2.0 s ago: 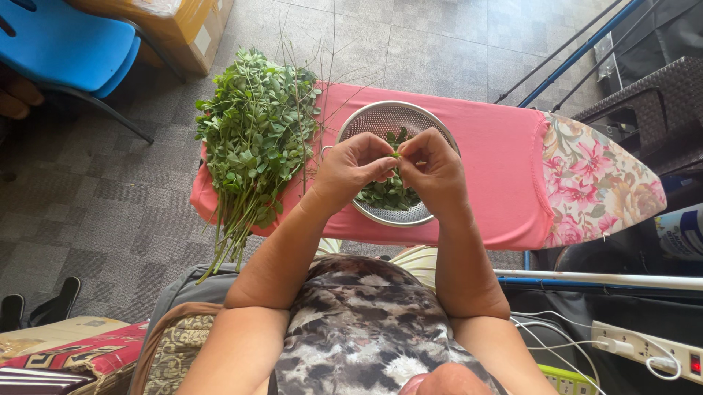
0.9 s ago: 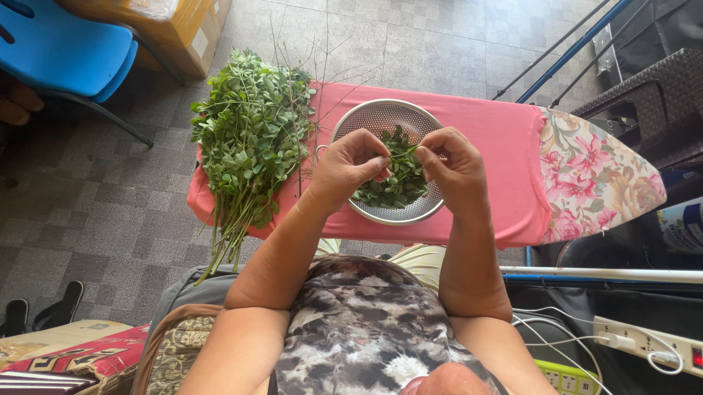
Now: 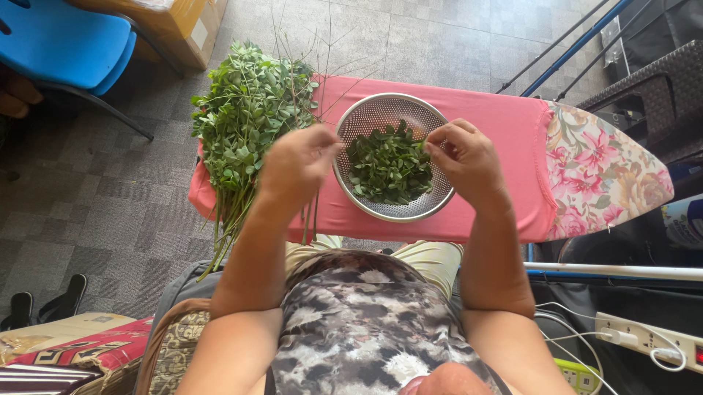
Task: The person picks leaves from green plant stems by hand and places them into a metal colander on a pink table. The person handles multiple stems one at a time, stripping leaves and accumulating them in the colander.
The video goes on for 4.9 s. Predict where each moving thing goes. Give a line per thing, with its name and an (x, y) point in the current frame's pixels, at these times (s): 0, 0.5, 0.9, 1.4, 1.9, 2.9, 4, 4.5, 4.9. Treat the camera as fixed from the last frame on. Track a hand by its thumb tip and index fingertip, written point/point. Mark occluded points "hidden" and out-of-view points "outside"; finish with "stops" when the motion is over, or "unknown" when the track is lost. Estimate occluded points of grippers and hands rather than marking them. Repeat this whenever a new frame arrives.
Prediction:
small green leafy sprig: hidden (400, 168) (395, 164) (406, 161) (408, 155) (398, 143) (400, 133) (407, 138) (407, 145)
left hand: (337, 150)/(334, 146) (345, 145)/(335, 130) (398, 173)/(395, 158) (379, 171)/(380, 159) (372, 149)/(369, 147) (400, 155)/(400, 137) (382, 133)/(398, 126) (375, 125)/(391, 120) (401, 151)/(404, 142)
right hand: (426, 147)/(427, 142) (400, 176)/(402, 169) (404, 165)/(402, 158) (412, 161)/(414, 156) (409, 158)/(409, 150) (409, 145)/(412, 139) (401, 150)/(407, 138) (415, 144)/(419, 142) (409, 151)/(414, 149)

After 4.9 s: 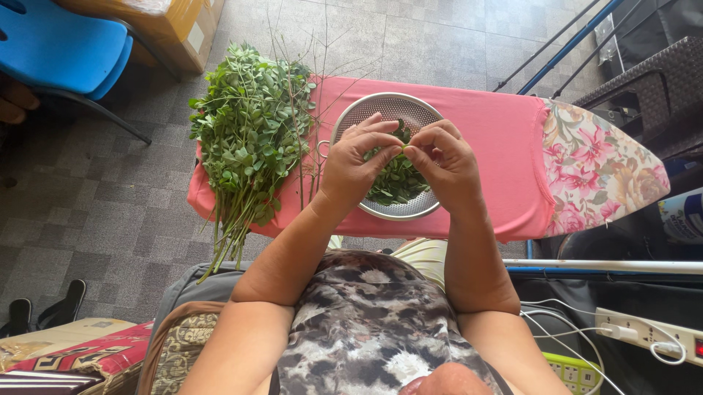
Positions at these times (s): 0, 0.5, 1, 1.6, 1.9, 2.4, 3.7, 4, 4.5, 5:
small green leafy sprig: hidden hidden hidden (401, 163) (390, 166) (396, 165) (385, 154) hidden hidden hidden
left hand: (399, 152)/(401, 143) (303, 145)/(304, 137) (319, 144)/(318, 129) (367, 163)/(365, 148) (397, 175)/(390, 158) (384, 164)/(384, 158) (392, 155)/(388, 150) (361, 140)/(357, 140) (387, 160)/(383, 146) (391, 158)/(387, 152)
right hand: (407, 151)/(411, 150) (408, 150)/(403, 132) (427, 162)/(417, 162) (393, 169)/(394, 161) (395, 173)/(397, 163) (407, 170)/(410, 162) (406, 165)/(410, 158) (399, 161)/(397, 144) (407, 158)/(408, 151) (403, 155)/(406, 148)

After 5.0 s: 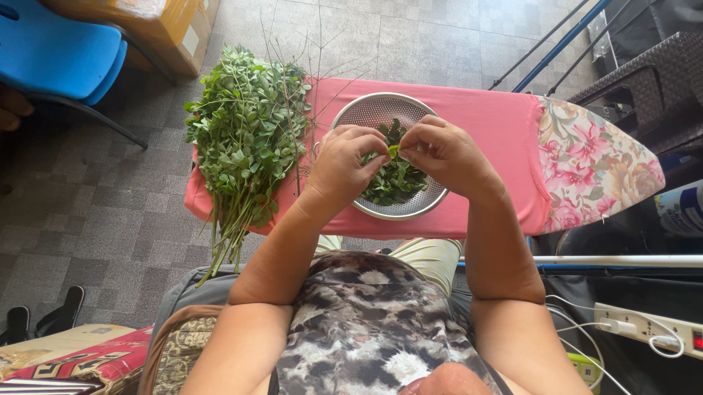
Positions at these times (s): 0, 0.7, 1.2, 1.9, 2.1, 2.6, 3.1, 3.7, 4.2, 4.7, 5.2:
small green leafy sprig: hidden hidden hidden (394, 155) (393, 135) hidden hidden hidden hidden hidden hidden
small green leafy sprig: hidden hidden hidden hidden hidden hidden (391, 148) (391, 152) (393, 151) (391, 164) hidden
left hand: (388, 159)/(384, 153) (388, 159)/(385, 154) (385, 161)/(380, 158) (372, 154)/(368, 145) (362, 144)/(361, 137) (362, 142)/(364, 135) (361, 143)/(364, 137) (398, 164)/(394, 134) (387, 155)/(386, 141) (386, 159)/(370, 147) (379, 158)/(365, 146)
right hand: (401, 155)/(403, 148) (401, 163)/(399, 144) (422, 147)/(420, 138) (400, 158)/(395, 147) (407, 134)/(403, 127) (404, 154)/(396, 145) (392, 150)/(391, 145) (403, 147)/(404, 142) (418, 143)/(415, 135) (398, 162)/(397, 155) (417, 154)/(414, 140)

